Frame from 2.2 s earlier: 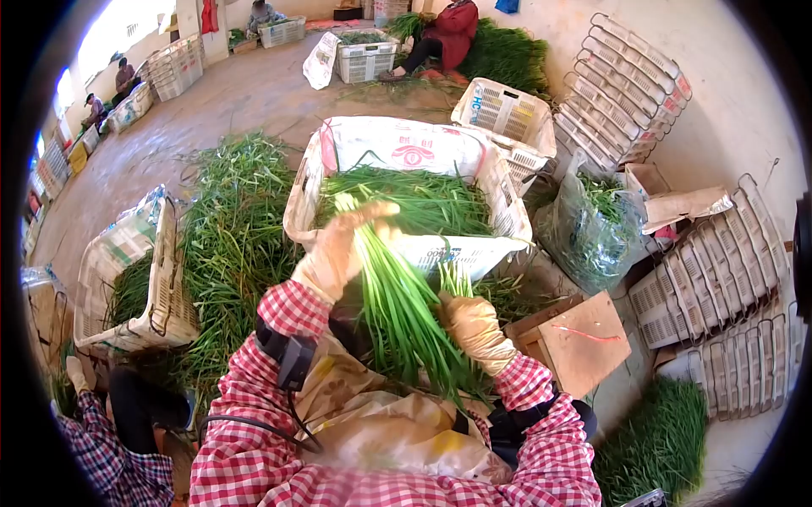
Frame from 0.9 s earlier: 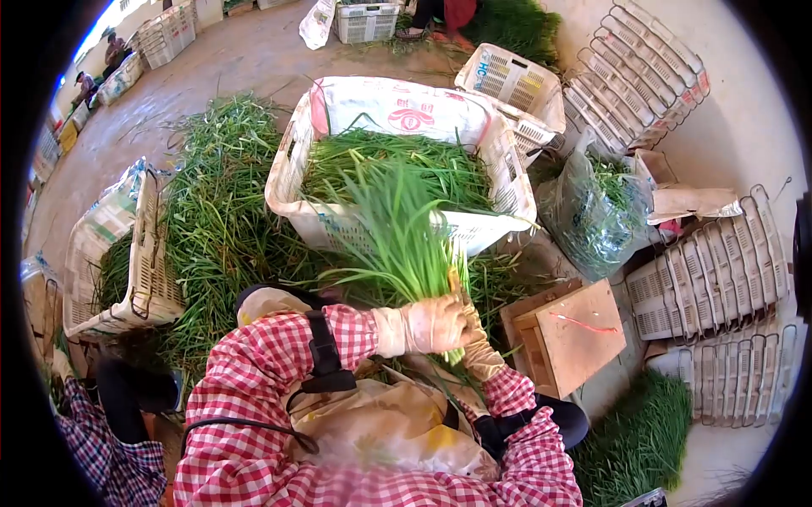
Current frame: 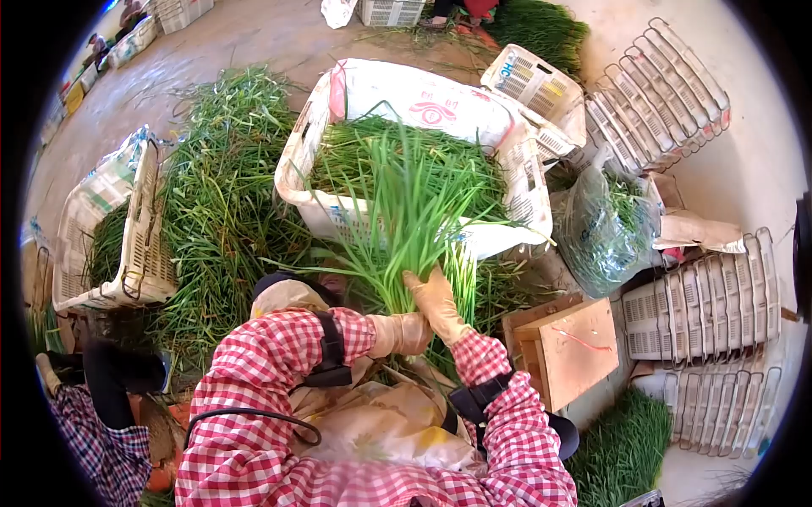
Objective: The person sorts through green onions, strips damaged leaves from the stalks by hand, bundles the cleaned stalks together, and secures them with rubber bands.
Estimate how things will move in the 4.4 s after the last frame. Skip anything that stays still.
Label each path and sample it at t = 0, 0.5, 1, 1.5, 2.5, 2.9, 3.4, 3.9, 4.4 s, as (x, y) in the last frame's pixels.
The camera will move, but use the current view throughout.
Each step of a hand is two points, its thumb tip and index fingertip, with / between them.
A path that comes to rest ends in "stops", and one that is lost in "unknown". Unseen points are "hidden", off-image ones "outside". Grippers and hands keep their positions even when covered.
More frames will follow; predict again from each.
bunch of green onions: (406, 241) (400, 248) (400, 254) (401, 238) (406, 239) (405, 240) (391, 271) (471, 291) (533, 282)
left hand: (414, 341)/(419, 335) (398, 332)/(397, 329) (414, 329)/(419, 321) (411, 329)/(414, 319) (414, 330)/(414, 325) (417, 330)/(420, 324) (426, 324)/(436, 318) (444, 64)/(463, 80) (635, 161)/(613, 147)
right hand: (406, 274)/(423, 263) (431, 254)/(448, 264) (407, 213)/(413, 214) (398, 166)/(391, 167) (415, 200)/(415, 206) (417, 129)/(407, 136) (379, 219)/(370, 208) (496, 331)/(496, 320) (551, 256)/(573, 179)

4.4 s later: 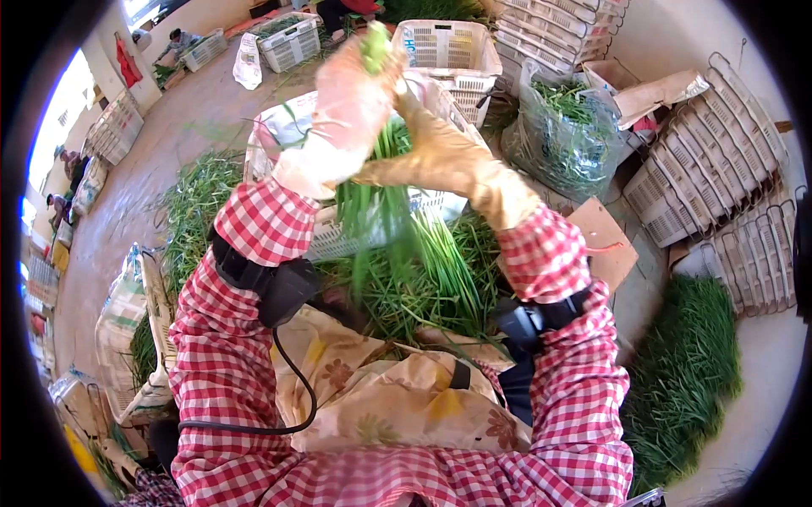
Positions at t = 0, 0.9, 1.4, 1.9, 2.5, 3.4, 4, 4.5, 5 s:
bunch of green onions: (378, 196) (666, 273) (605, 273) stops
bunch of green onions: (444, 266) (444, 266) (444, 266) (438, 245) (350, 154) (311, 227) (243, 186) (359, 205) (398, 217)
left hand: (402, 51)/(392, 56) (406, 145)/(416, 136) (356, 232)/(364, 239) (423, 235)/(415, 231) (339, 143)/(348, 140) (256, 161)/(267, 150) (321, 230)/(340, 218) (342, 245)/(360, 244) (344, 247)/(364, 246)
right hand: (375, 167)/(390, 101) (645, 239)/(647, 232) (584, 252)/(593, 240) (449, 227)/(452, 234) (433, 265)/(435, 246) (415, 299)/(389, 285) (427, 99)/(406, 82) (480, 125)/(485, 119) (506, 131)/(503, 129)

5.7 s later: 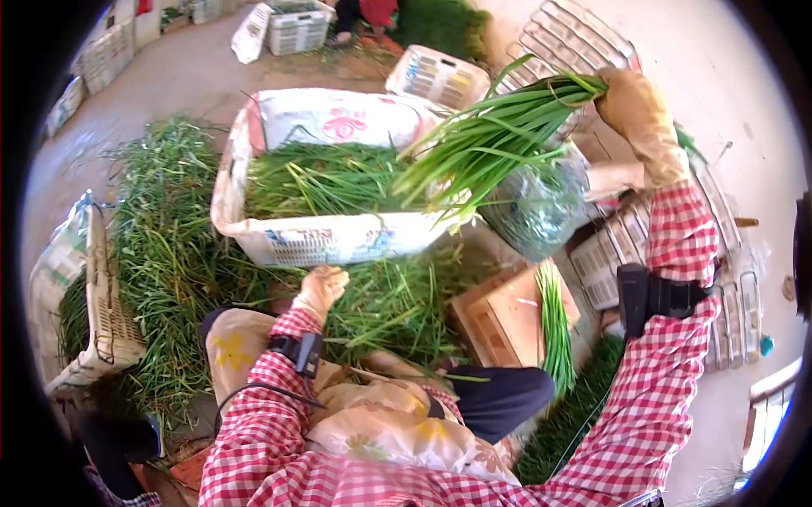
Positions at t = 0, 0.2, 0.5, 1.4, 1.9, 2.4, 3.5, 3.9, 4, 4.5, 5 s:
bunch of green onions: (507, 133) (468, 146) (387, 246) (360, 229) (302, 345) (300, 347) (301, 341) (300, 343) (301, 344) (317, 351) (302, 346)
left hand: (324, 265)/(339, 270) (336, 266)/(352, 276) (366, 275)/(398, 286) (331, 321)/(350, 292) (302, 438)/(306, 401) (297, 439)/(302, 404) (299, 427)/(306, 393) stops
right hand: (601, 93)/(598, 90) (543, 163)/(543, 165) (422, 315)/(425, 300) (493, 254)/(496, 224) (385, 310)/(386, 311) (489, 228)/(488, 226) (444, 281)/(429, 282) (388, 303)/(384, 308) (391, 303)/(385, 310) (470, 253)/(471, 249) (410, 274)/(405, 268)

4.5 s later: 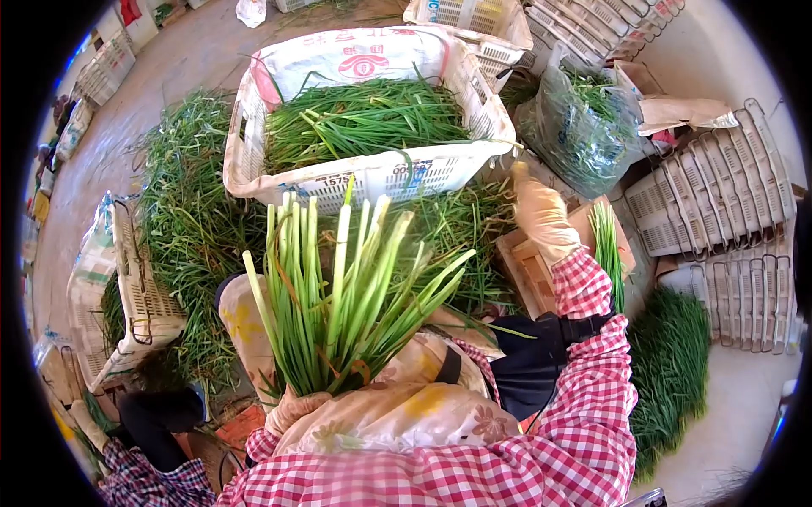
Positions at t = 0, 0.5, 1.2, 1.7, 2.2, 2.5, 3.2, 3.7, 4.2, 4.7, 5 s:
bunch of green onions: (332, 311) (317, 306) (323, 302) (330, 303) (331, 304) (328, 305) (311, 305) (325, 310) (309, 311) (341, 304) (349, 310)
left hand: (309, 393)/(322, 353) (309, 397)/(324, 358) (313, 386)/(328, 344) (308, 381)/(321, 339) (311, 377)/(328, 342) (307, 381)/(323, 356) (309, 391)/(312, 331) (314, 399)/(316, 343) (303, 398)/(310, 346) (328, 400)/(335, 343) (329, 392)/(341, 335)
right hand: (508, 189)/(509, 185) (426, 220)/(421, 212) (405, 254)/(391, 254) (435, 250)/(397, 256) (414, 267)/(405, 277) (407, 260)/(400, 280) (515, 190)/(512, 195) (410, 225)/(401, 237) (567, 126)/(559, 136) (395, 249)/(391, 218) (399, 244)/(401, 237)

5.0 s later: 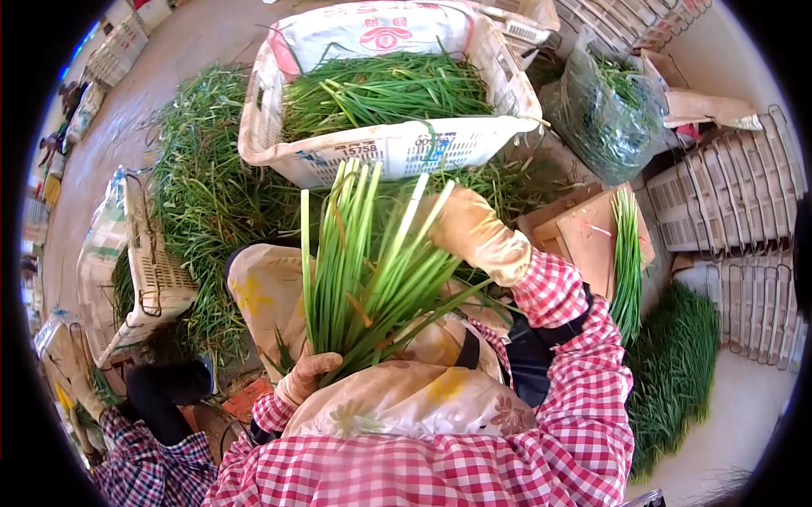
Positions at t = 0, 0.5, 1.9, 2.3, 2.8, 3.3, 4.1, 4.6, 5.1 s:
bunch of green onions: (365, 281) (357, 267) (343, 279) (358, 272) (365, 267) (384, 276) (391, 285) (395, 283) (355, 285)
left hand: (340, 368)/(356, 308) (336, 351)/(349, 295) (270, 322)/(336, 285) (305, 333)/(355, 301) (328, 342)/(364, 311) (352, 368)/(374, 331) (364, 353)/(376, 333) (333, 319)/(371, 298) (333, 333)/(359, 300)
right hand: (420, 214)/(423, 207) (507, 181)/(521, 153) (480, 198)/(475, 202) (422, 198)/(422, 200) (455, 188)/(456, 185) (459, 216)/(472, 209) (395, 239)/(395, 224) (573, 332)/(556, 333) (496, 236)/(493, 214)

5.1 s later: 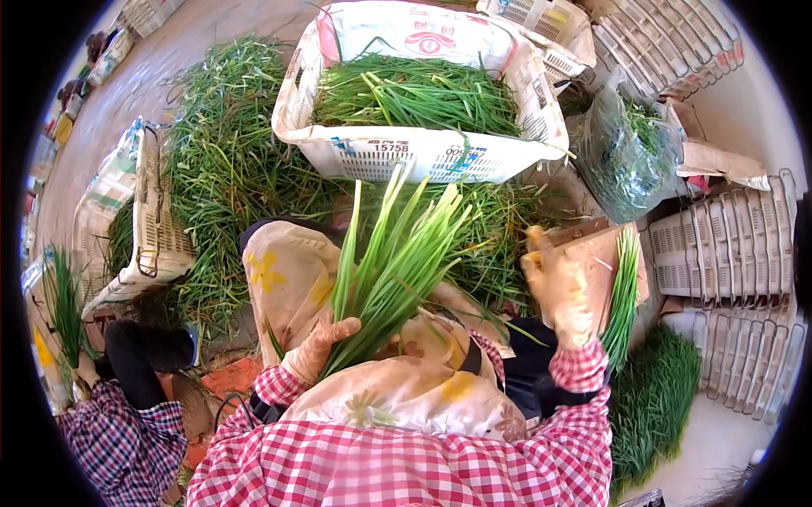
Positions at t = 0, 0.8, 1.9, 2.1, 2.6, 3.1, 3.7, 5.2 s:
bunch of green onions: (387, 279) (382, 280) (445, 276) (422, 265) (394, 280) (389, 277) (403, 273) (413, 297)
left hand: (361, 322)/(384, 294) (322, 300)/(378, 282) (403, 330)/(417, 324) (389, 338)/(401, 328) (383, 347)/(391, 332) (354, 343)/(361, 337) (377, 349)/(384, 328) (379, 357)/(395, 330)
right hand: (524, 254)/(523, 233) (525, 287)/(513, 285) (452, 246)/(423, 231) (559, 213)/(550, 210) (468, 282)/(476, 270) (540, 246)/(550, 241) (555, 186)/(553, 179) (415, 236)/(423, 227)

